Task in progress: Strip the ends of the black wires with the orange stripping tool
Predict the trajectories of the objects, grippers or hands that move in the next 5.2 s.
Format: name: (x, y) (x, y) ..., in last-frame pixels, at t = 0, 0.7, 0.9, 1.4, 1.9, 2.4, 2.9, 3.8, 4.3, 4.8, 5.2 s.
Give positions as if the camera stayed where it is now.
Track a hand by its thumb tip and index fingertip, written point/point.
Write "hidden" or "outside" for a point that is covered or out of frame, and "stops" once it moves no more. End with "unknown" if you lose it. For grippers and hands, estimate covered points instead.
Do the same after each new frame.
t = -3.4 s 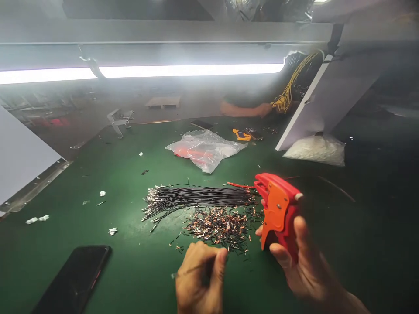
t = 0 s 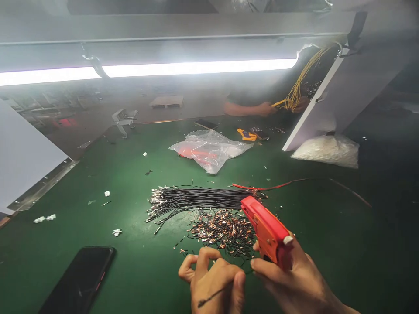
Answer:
orange and red wire stripper: (270, 237) (267, 239) (271, 235) (273, 240) (270, 251) (260, 267) (255, 264) (258, 260) (258, 260) (252, 254) (262, 240)
single black wire: (221, 290) hidden hidden hidden (215, 297) (230, 297) (241, 307) (245, 312) (242, 306) (217, 294) (199, 285)
left hand: (235, 268)/(241, 279) (214, 260)/(218, 262) (215, 258)/(219, 260) (219, 263)/(230, 267) (208, 260)/(216, 269) (218, 268)/(229, 277) (229, 280)/(236, 279) (230, 280)/(238, 284) (226, 275)/(235, 284) (221, 266)/(234, 285) (211, 258)/(221, 273)
right hand: (263, 272)/(255, 258) (269, 276)/(250, 254) (281, 277)/(262, 245) (280, 271)/(254, 272) (279, 301)/(245, 269) outside/(247, 307) outside (257, 309)/(260, 311) (258, 305)/(260, 306) (273, 297)/(255, 312) (268, 277)/(248, 267)

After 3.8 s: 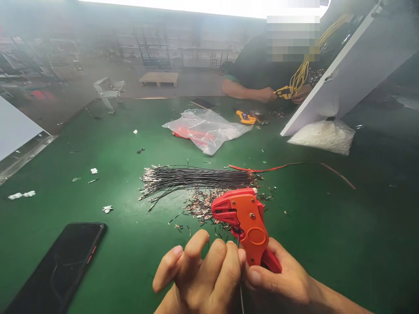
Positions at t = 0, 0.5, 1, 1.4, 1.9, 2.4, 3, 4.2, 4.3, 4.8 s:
orange and red wire stripper: (253, 234) (252, 234) (249, 228) (258, 215) (275, 218) (267, 223) (257, 242) (256, 240) (255, 239) (250, 238)
single black wire: (240, 279) (237, 273) (213, 264) (195, 257) (238, 266) (193, 205) (198, 208) (193, 209) (192, 209) (190, 206)
left hand: (226, 251)/(234, 255) (222, 247)/(231, 255) (217, 239)/(230, 256) (207, 232)/(217, 245) (243, 250)/(250, 267) (208, 209)/(207, 224) (202, 204)/(205, 208) (208, 205)/(201, 220) (207, 205)/(200, 220) (196, 200)/(196, 215)
right hand: (252, 275)/(252, 276) (253, 272)/(251, 272) (271, 265)/(249, 278) (264, 247)/(242, 240) (262, 253)/(251, 245) (269, 273)/(247, 253) (260, 301)/(241, 276) (251, 281)/(257, 280) (253, 283)/(254, 281) (261, 291)/(235, 273)

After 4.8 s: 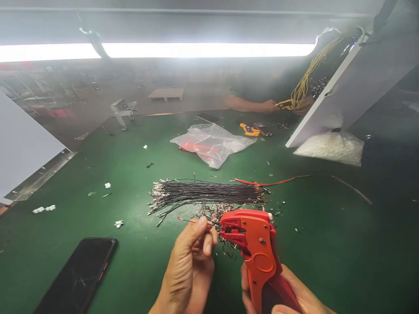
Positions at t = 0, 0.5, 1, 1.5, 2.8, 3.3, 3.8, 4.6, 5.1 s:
orange and red wire stripper: (261, 258) (277, 245) (302, 224) (303, 234) (270, 273) (270, 267) (268, 266) (266, 264) (270, 265)
single black wire: (200, 222) (204, 224) (242, 247) (239, 252) (204, 229) (209, 229) (211, 230) (199, 230) (201, 230)
left hand: (205, 216)/(205, 231) (210, 218)/(219, 227) (253, 244)/(252, 253) (251, 253)/(254, 256) (212, 223)/(210, 237) (211, 220)/(215, 233) (220, 224)/(218, 238) (218, 223)/(216, 227) (222, 226)/(219, 233)
right hand: outside/(246, 296) (282, 298)/(251, 276) (278, 251)/(269, 238) (268, 252)/(266, 243) outside/(254, 308) outside/(255, 307) outside/(248, 303) outside/(255, 305) outside/(257, 306)

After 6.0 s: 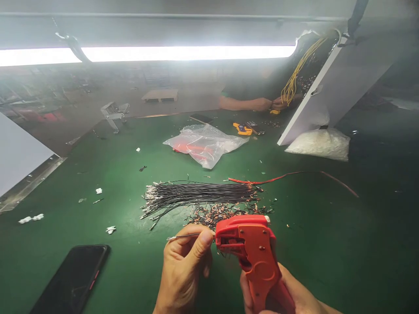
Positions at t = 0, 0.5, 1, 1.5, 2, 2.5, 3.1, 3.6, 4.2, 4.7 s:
orange and red wire stripper: (261, 265) (262, 263) (270, 244) (262, 211) (258, 217) (255, 217) (253, 213) (264, 201) (247, 222) (272, 215)
single black wire: (192, 235) (193, 235) (180, 231) (213, 264) (225, 272) (247, 264) (247, 262) (230, 284) (227, 274) (196, 270)
left hand: (214, 230)/(212, 241) (213, 231)/(213, 242) (200, 225)/(201, 233) (225, 249)/(233, 247) (233, 255)/(245, 254) (237, 261)/(246, 263) (233, 261)/(245, 263) (230, 253)/(242, 268) (227, 256)/(242, 262) (201, 244)/(210, 248)
right hand: outside/(248, 310) (259, 312)/(265, 310) (277, 292)/(244, 263) (273, 244)/(268, 227) (257, 249)/(248, 253) (258, 248)/(252, 254) (256, 242)/(249, 248) (258, 223)/(252, 222) (255, 248)/(243, 253) (277, 242)/(268, 213)

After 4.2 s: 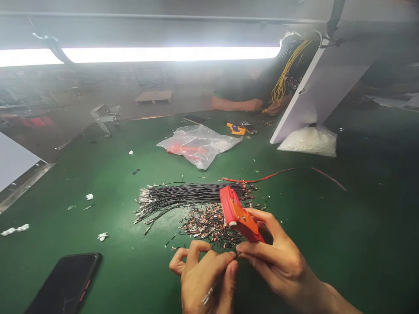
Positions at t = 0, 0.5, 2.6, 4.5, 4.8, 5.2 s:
orange and red wire stripper: (241, 221) (264, 213) (254, 253) (246, 244) (246, 241) (248, 237)
single black wire: (221, 275) (190, 273) hidden (208, 292) (210, 291) (213, 290)
left hand: (222, 257)/(236, 262) (194, 246)/(204, 250) unknown
right hand: (249, 247)/(237, 253) (270, 239)/(260, 211) outside/(239, 289) (260, 281)/(236, 282) (260, 277)/(235, 272) (276, 285)/(242, 279)

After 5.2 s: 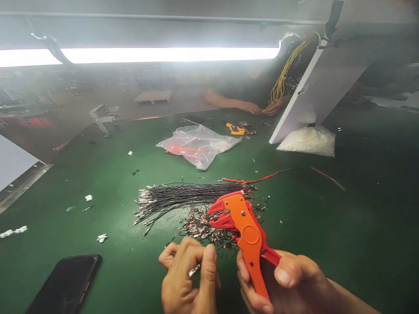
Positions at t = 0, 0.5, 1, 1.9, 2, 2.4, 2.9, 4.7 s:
orange and red wire stripper: (248, 237) (247, 235) (252, 239) (265, 223) (266, 222) (259, 226) (264, 216) (266, 218)
single black wire: (213, 291) (216, 289) (207, 270) (206, 262) (211, 262) (217, 265) (223, 253) (238, 257)
right hand: (276, 286)/(243, 279) (285, 291)/(243, 263) (288, 286)/(246, 275) (272, 263)/(240, 233) (275, 262)/(242, 231) (271, 269)/(238, 233) (280, 258)/(239, 224) (253, 241)/(248, 227)

